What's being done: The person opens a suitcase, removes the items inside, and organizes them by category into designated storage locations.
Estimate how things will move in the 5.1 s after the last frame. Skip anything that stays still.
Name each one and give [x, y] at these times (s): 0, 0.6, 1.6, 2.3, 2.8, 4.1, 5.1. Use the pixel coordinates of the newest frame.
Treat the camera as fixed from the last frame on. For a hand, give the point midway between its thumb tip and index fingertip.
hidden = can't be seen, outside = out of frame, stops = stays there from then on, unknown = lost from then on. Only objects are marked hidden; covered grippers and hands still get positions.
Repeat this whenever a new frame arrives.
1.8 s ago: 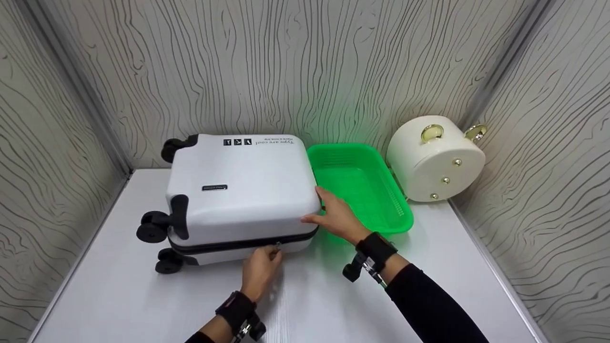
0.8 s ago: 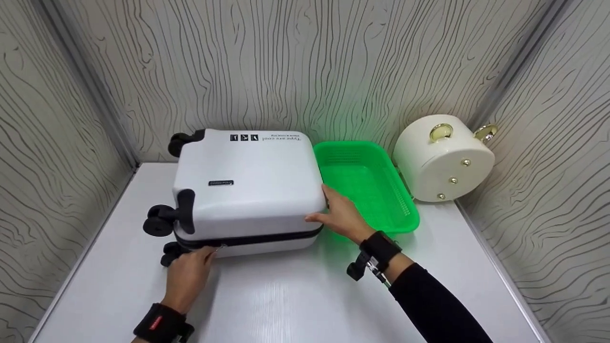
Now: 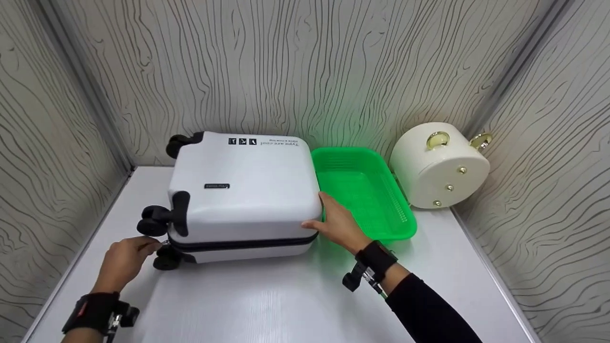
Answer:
left hand: [168, 254] [162, 239] [170, 214] [183, 240] [197, 268] [245, 277] [255, 238]
right hand: [318, 214] [312, 214] [310, 213] [321, 204] [330, 196] [316, 183] [303, 220]

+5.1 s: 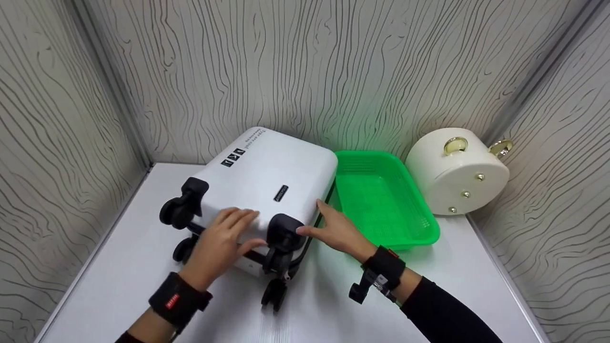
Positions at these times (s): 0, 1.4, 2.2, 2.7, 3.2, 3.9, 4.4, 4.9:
left hand: [270, 236] [225, 212] [248, 214] [248, 214] [248, 214] [248, 214] [248, 223] [261, 266]
right hand: [317, 221] [325, 214] [354, 234] [345, 260] [333, 267] [269, 270] [265, 258] [328, 221]

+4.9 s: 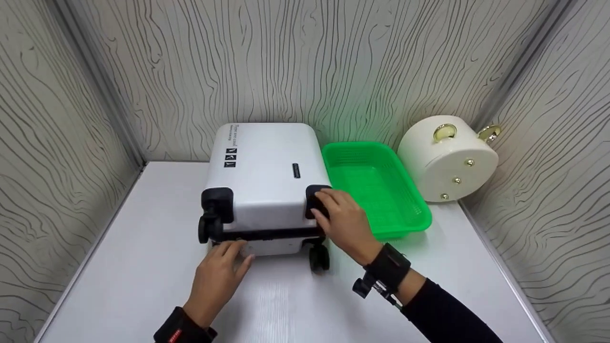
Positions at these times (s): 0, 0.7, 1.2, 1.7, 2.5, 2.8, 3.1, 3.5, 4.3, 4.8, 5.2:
left hand: [257, 257] [252, 258] [245, 255] [240, 256] [210, 254] [202, 245] [198, 236] [201, 218] [221, 198] [318, 235] [343, 240]
right hand: [321, 211] [330, 214] [330, 222] [328, 222] [328, 222] [328, 223] [328, 223] [328, 223] [329, 227] [337, 247] [327, 262]

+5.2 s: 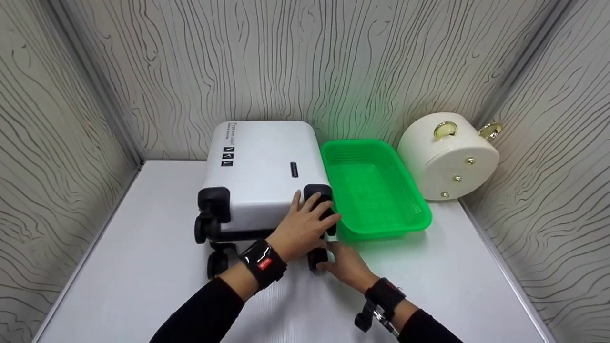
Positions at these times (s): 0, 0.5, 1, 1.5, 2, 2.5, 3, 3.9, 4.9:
white wheeled suitcase: [265, 187] [265, 185] [256, 178] [253, 185] [235, 186] [214, 190] [208, 195] [210, 199] [209, 192]
left hand: [341, 240] [341, 242] [318, 211] [252, 183] [158, 160] [63, 177] [57, 236] [104, 253] [158, 234]
right hand: [326, 262] [322, 262] [321, 264] [321, 263] [321, 263] [319, 263] [320, 263] [323, 257] [324, 238]

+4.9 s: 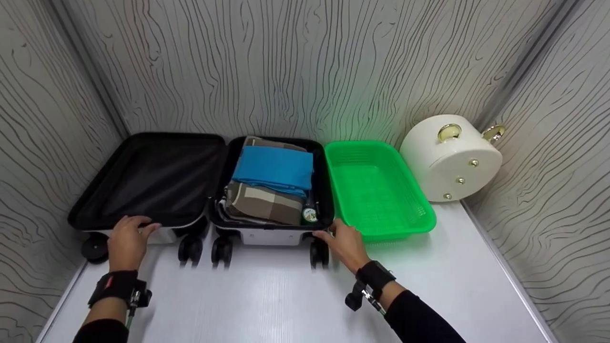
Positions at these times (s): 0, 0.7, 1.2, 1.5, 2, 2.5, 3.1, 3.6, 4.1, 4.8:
green plastic basket: [378, 189] [378, 189] [379, 190] [379, 190] [381, 197] [384, 211] [386, 223] stops
left hand: [163, 231] [246, 232] [249, 233] [249, 233] [248, 232] [249, 231] [249, 232] [251, 231] [258, 228] [287, 189]
right hand: [329, 240] [390, 228] [405, 243] [407, 243] [406, 252] [404, 273] [406, 289] [383, 245] [340, 201] [332, 201]

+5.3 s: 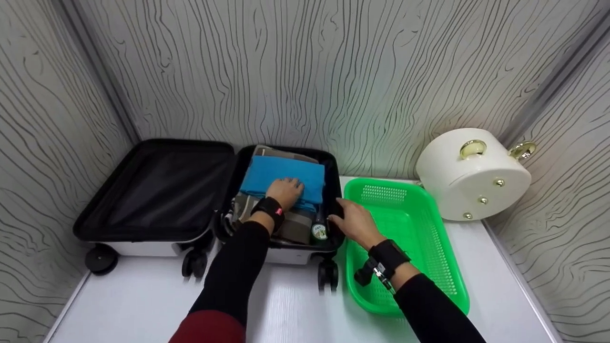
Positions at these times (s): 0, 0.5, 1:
folded blue cloth: [283, 180] [288, 178] [306, 183]
left hand: [305, 198] [301, 186] [295, 183]
right hand: [340, 215] [333, 204] [331, 194]

